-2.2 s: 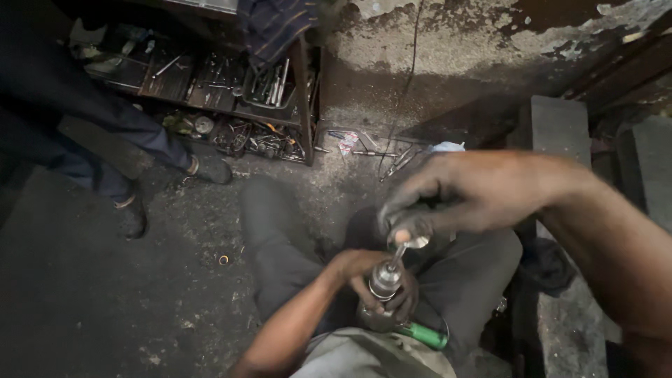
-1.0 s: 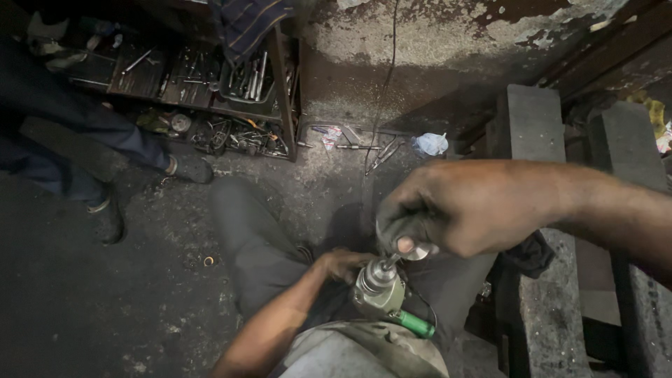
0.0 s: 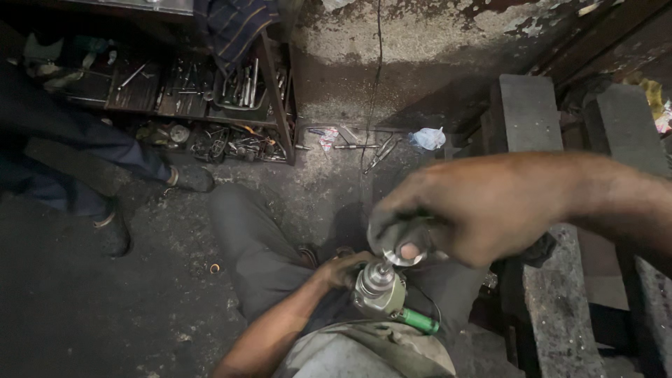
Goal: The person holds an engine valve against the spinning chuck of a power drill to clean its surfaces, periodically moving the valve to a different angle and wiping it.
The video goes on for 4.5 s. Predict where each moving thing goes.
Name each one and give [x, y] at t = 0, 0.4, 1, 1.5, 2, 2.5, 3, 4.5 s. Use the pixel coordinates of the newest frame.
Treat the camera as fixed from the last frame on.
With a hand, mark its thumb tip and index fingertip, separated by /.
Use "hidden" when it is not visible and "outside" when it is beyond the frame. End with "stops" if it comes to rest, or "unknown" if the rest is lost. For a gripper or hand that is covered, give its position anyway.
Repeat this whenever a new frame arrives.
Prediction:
steel engine valve: [402, 256] [392, 263] [403, 268] [409, 261] [408, 262] [407, 260] [407, 259] [409, 230]
small piece of sandpaper: [404, 231] [416, 226] [422, 224] [422, 220] [422, 221] [420, 218] [415, 219] [394, 195]
left hand: [351, 289]/[380, 265] [349, 289]/[381, 267] [348, 291]/[391, 280] [351, 292]/[391, 274] [354, 293]/[393, 281] [361, 289]/[387, 278] [353, 290]/[382, 268] [369, 288]/[377, 267]
right hand: [439, 248]/[394, 263] [405, 262]/[376, 261] [411, 266]/[396, 264] [411, 259]/[395, 252] [410, 260]/[394, 254] [409, 261]/[393, 254] [403, 256]/[393, 254] [385, 220]/[395, 225]

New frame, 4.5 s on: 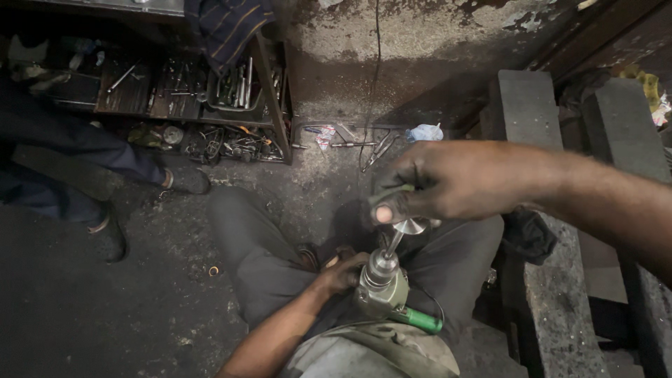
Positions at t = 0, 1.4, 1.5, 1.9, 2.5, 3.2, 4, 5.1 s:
steel engine valve: [405, 228] [400, 233] [396, 227] [395, 214] [387, 206] [392, 181] [394, 171] [395, 197]
small piece of sandpaper: [391, 194] [396, 200] [394, 192] [420, 190] [372, 222] [376, 207] [376, 188] [404, 165]
left hand: [366, 285]/[374, 264] [371, 283]/[384, 265] [372, 283]/[385, 263] [356, 285]/[375, 259] [349, 280]/[377, 256] [349, 272]/[372, 257] [351, 267]/[375, 256] [365, 281]/[372, 263]
right hand: [382, 221]/[392, 224] [387, 226]/[390, 230] [383, 214]/[379, 213] [435, 195]/[410, 176] [387, 222]/[366, 208] [383, 204]/[370, 203] [390, 179]/[377, 174] [420, 196]/[414, 173]

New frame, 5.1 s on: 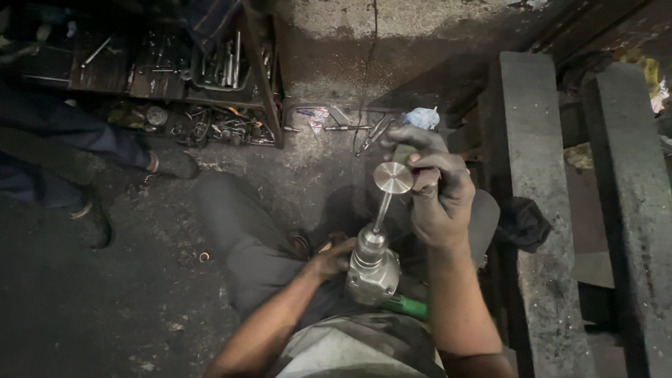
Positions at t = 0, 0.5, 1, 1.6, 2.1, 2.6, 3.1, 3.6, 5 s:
steel engine valve: [391, 186] [395, 182] [396, 183] [395, 176] [394, 181] [395, 185] [392, 194] [373, 175] [359, 175]
small piece of sandpaper: [403, 155] [393, 165] [400, 187] [408, 181] [404, 190] [398, 194] [400, 194] hidden [576, 170]
left hand: [360, 270]/[367, 253] [355, 264]/[370, 251] [351, 265]/[371, 253] [350, 263]/[370, 251] [355, 265]/[369, 250] [351, 265]/[371, 249] [354, 267]/[369, 249] [341, 261]/[366, 240] [336, 257]/[366, 242]
right hand: [420, 188]/[413, 163] [409, 204]/[404, 174] [389, 189]/[393, 162] [400, 183]/[405, 162] [396, 192]/[398, 170] [392, 192]/[391, 173] [386, 198]/[376, 172] [505, 153]/[523, 145] [393, 305]/[402, 282]

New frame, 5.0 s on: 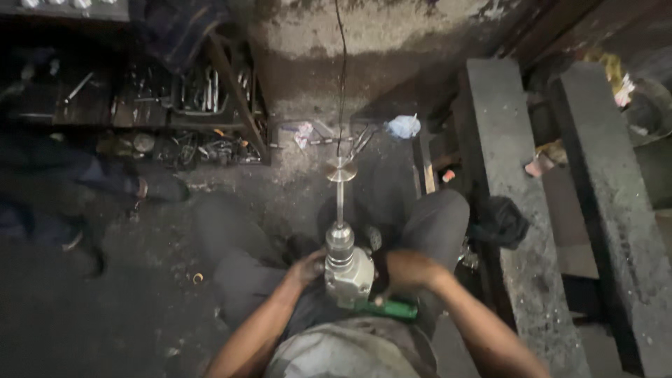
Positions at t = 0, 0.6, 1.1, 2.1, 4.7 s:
green and silver power drill: [350, 277] [352, 275] [341, 274] [331, 260] [328, 237]
steel engine valve: [340, 183] [347, 181] [325, 176] [303, 174] hidden
left hand: [322, 266]/[353, 248] [324, 268]/[352, 249] [309, 264]/[329, 204] [346, 229]/[334, 226] unknown
right hand: [381, 310]/[390, 286] [374, 281]/[362, 217] [316, 255]/[318, 232] [318, 273]/[335, 231] [321, 252]/[335, 223]

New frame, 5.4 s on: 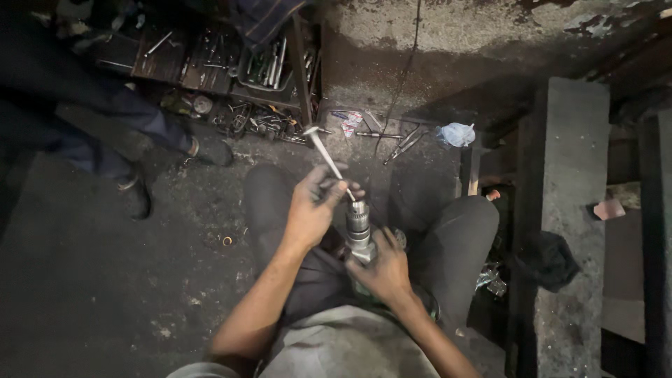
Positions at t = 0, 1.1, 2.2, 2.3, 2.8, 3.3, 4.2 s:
green and silver power drill: [363, 250] [358, 249] [366, 240] [365, 240] [360, 258] [367, 272] [369, 273]
steel engine valve: [327, 158] [308, 147] [325, 133] [333, 136] [355, 131] [369, 166] [405, 156]
left hand: [344, 182]/[345, 164] [349, 201]/[342, 197] [359, 184]/[359, 188] [358, 185]/[358, 189] [361, 209]/[367, 207] [299, 248]/[287, 235] [292, 317]/[288, 306]
right hand: [350, 262]/[369, 231] [406, 292]/[397, 272] [384, 297]/[396, 274] [385, 301]/[397, 275] [405, 321]/[395, 271] [357, 280]/[365, 242] [362, 272]/[365, 243]

